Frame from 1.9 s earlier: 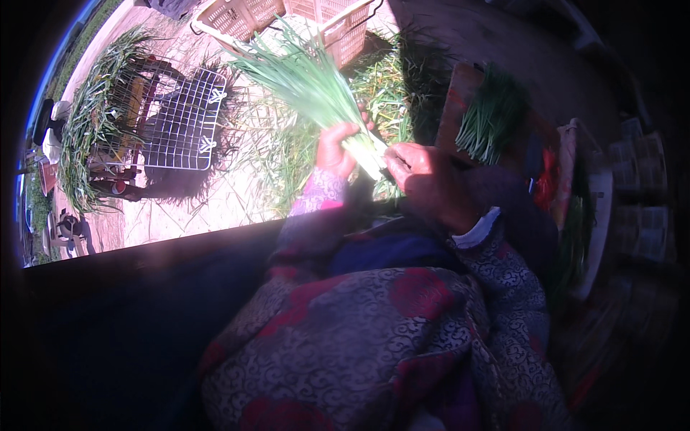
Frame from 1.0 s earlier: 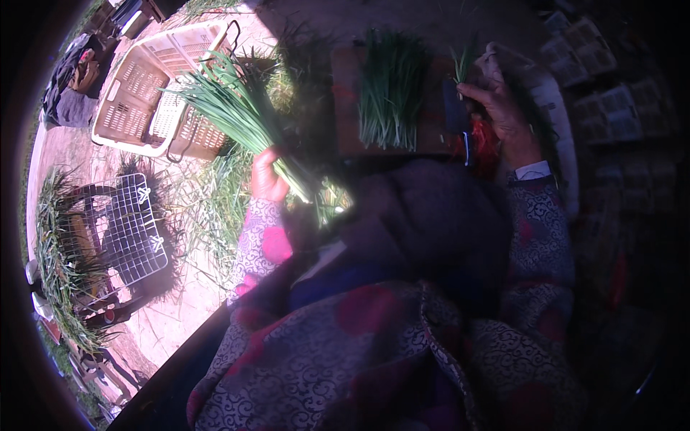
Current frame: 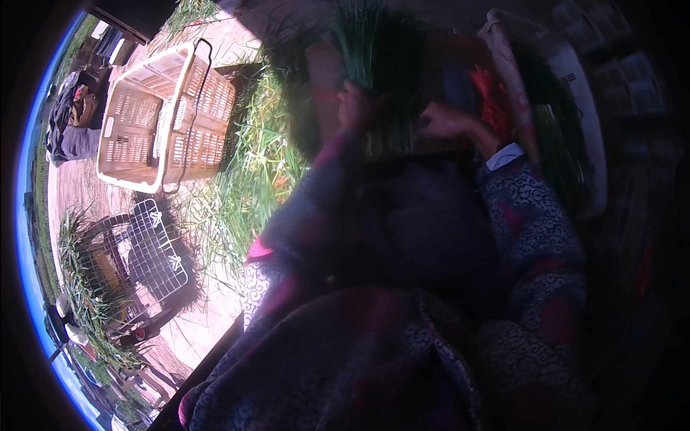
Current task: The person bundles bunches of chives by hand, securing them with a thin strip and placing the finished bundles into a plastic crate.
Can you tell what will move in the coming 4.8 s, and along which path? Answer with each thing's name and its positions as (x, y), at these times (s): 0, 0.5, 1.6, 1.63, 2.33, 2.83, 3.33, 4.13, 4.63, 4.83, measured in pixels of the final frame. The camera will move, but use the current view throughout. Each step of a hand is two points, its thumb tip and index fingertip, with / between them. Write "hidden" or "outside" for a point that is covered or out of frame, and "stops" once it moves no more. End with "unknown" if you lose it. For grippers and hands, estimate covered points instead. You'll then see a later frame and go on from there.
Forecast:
bunch of cleaned green chives: (369, 73) (368, 68) (379, 63) stops
bunch of chives with yellowed leaves: (561, 140) (561, 140) (530, 159) (530, 159) (550, 162) (560, 191) (399, 76) (209, 197) (226, 201) (223, 197)
left hand: (391, 100)/(347, 83) (393, 105)/(340, 79) (386, 101)/(346, 69) (386, 101)/(346, 69) (379, 99)/(339, 67) (396, 96)/(372, 62) (265, 191)/(334, 99) (213, 237)/(202, 219) (233, 246)/(219, 229) (234, 238)/(223, 226)
right hand: (414, 139)/(417, 130) (406, 135)/(406, 131) (531, 172)/(545, 151) (531, 173)/(545, 153) (563, 182)/(573, 168) (593, 211)/(591, 193) (456, 90)/(396, 54) (193, 190)/(205, 176) (229, 162)/(234, 168) (197, 136)/(194, 147)

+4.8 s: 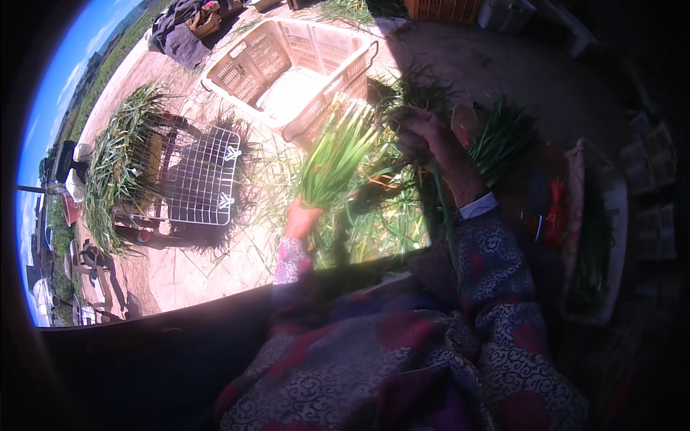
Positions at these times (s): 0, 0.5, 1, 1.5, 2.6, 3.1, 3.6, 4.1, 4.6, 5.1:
bunch of chives with yellowed leaves: (329, 172) (320, 166) (351, 171) (338, 180) (329, 191) (312, 194) (352, 186) (306, 190) stops
left hand: (322, 210)/(316, 195) (329, 206)/(320, 192) (350, 212)/(358, 197) (341, 227)/(337, 207) (328, 225)/(325, 208) (316, 223)/(318, 219) (351, 219)/(362, 212) (312, 216)/(320, 215) (311, 215)/(321, 214) (326, 210)/(322, 197)
right hand: (413, 110)/(403, 115) (387, 186)/(392, 169) (367, 161)/(367, 152) (376, 152)/(380, 112) (436, 86)/(428, 85) (500, 78)/(485, 76) (380, 133)/(377, 139) (453, 95)/(444, 90) (365, 194)/(361, 168) (386, 165)/(388, 161)

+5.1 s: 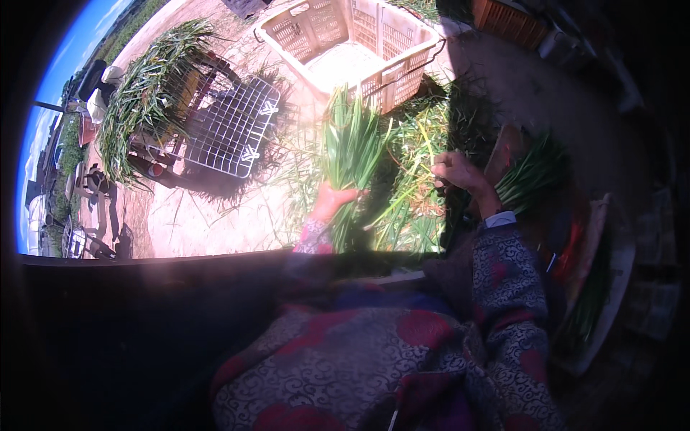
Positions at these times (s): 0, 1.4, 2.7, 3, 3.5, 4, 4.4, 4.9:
bunch of chives with yellowed leaves: (349, 162) (381, 166) (375, 166) (382, 167) (382, 175) (391, 169) (379, 165) (392, 178)
left hand: (361, 190)/(359, 175) (372, 204)/(373, 186) (371, 207)/(371, 187) (377, 208)/(376, 188) (371, 209)/(371, 187) (372, 207)/(373, 178) (359, 200)/(356, 174) (368, 209)/(377, 175)
right hand: (433, 163)/(433, 159) (425, 146)/(427, 155) (487, 137)/(480, 130) (417, 138)/(420, 129) (485, 112)/(477, 117) (422, 139)/(429, 131) (453, 129)/(449, 126) (408, 157)/(407, 159)

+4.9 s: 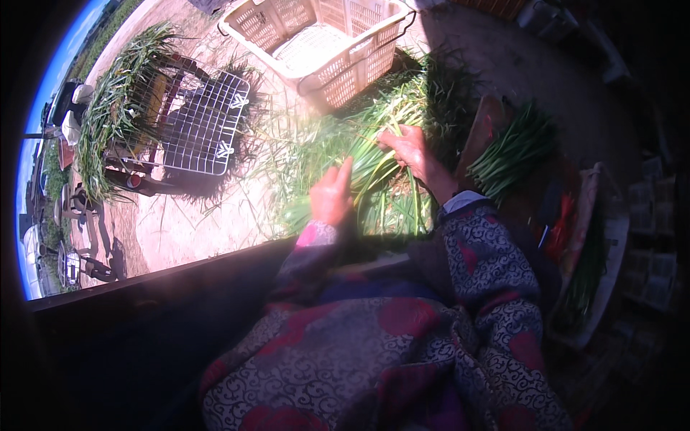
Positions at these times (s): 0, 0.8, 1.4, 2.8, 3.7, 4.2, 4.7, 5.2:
bunch of chives with yellowed leaves: (367, 159) (343, 145) (362, 145) (358, 148) (349, 148) (353, 147) (348, 150) (331, 145)
left hand: (346, 194)/(350, 158) (333, 178)/(322, 155) (352, 187)/(341, 154) (354, 189)/(352, 163) (348, 188)/(341, 166) (354, 185)/(357, 182) (341, 188)/(343, 181) (334, 187)/(337, 180)
right hand: (380, 136)/(380, 138) (408, 176)/(413, 169) (396, 127)/(399, 128) (498, 82)/(490, 85) (469, 107)/(460, 112) (411, 120)/(416, 120) (411, 122)/(413, 128) (412, 146)/(417, 138)

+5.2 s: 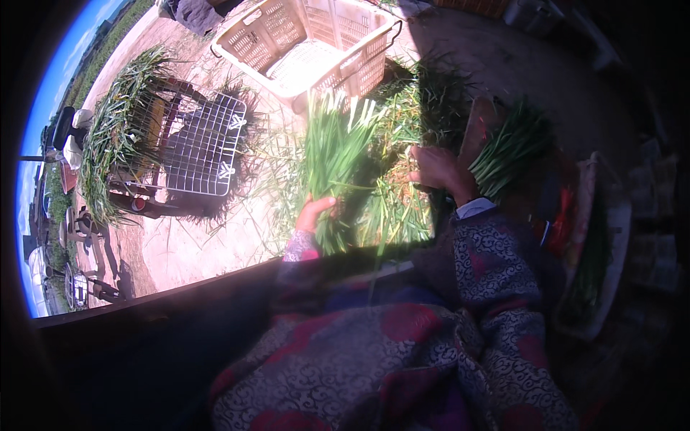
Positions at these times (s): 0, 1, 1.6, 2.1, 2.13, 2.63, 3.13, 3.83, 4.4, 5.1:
bunch of chives with yellowed leaves: (331, 159) (346, 158) (330, 161) (349, 167) (350, 167) (333, 164) (324, 166) (324, 164) (344, 172) (324, 164)
left hand: (336, 200)/(338, 193) (341, 203)/(339, 188) (325, 201)/(333, 207) (340, 204)/(355, 207) (341, 204)/(356, 207) (335, 201)/(345, 197) (328, 201)/(328, 210) (317, 198)/(324, 209) (333, 209)/(333, 222) (334, 188)/(341, 183)
right hand: (409, 155)/(413, 148) (398, 138)/(404, 146) (435, 129)/(427, 137) (405, 124)/(405, 125) (406, 123)/(406, 124) (404, 132)/(408, 135) (461, 100)/(452, 105) (399, 150)/(408, 160) (404, 123)/(402, 118) (403, 148)/(400, 146)

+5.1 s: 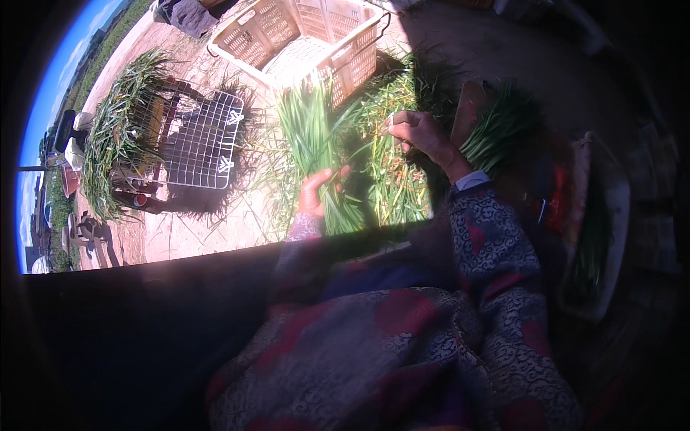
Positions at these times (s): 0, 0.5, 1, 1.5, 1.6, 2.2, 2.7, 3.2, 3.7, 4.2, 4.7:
bunch of chives with yellowed leaves: (317, 149) (331, 142) (340, 141) (363, 136) (359, 141) (341, 149) (342, 140) (357, 138) (356, 139) (342, 141) (329, 141)
left hand: (328, 171)/(334, 167) (349, 168)/(348, 160) (343, 163)/(353, 161) (361, 168)/(371, 165) (358, 171)/(368, 175) (340, 179)/(347, 182) (353, 166)/(356, 164) (372, 163)/(373, 141) (368, 168)/(367, 148) (352, 165)/(357, 160) (340, 164)/(345, 159)
right hand: (392, 129)/(389, 128) (398, 121)/(393, 117) (460, 224)/(470, 222) (384, 155)/(386, 144) (382, 151)/(381, 153) (558, 97)/(556, 95) (489, 102)/(485, 101) (389, 134)/(387, 137) (381, 145)/(375, 141) (385, 152)/(380, 146) (393, 160)/(387, 145)

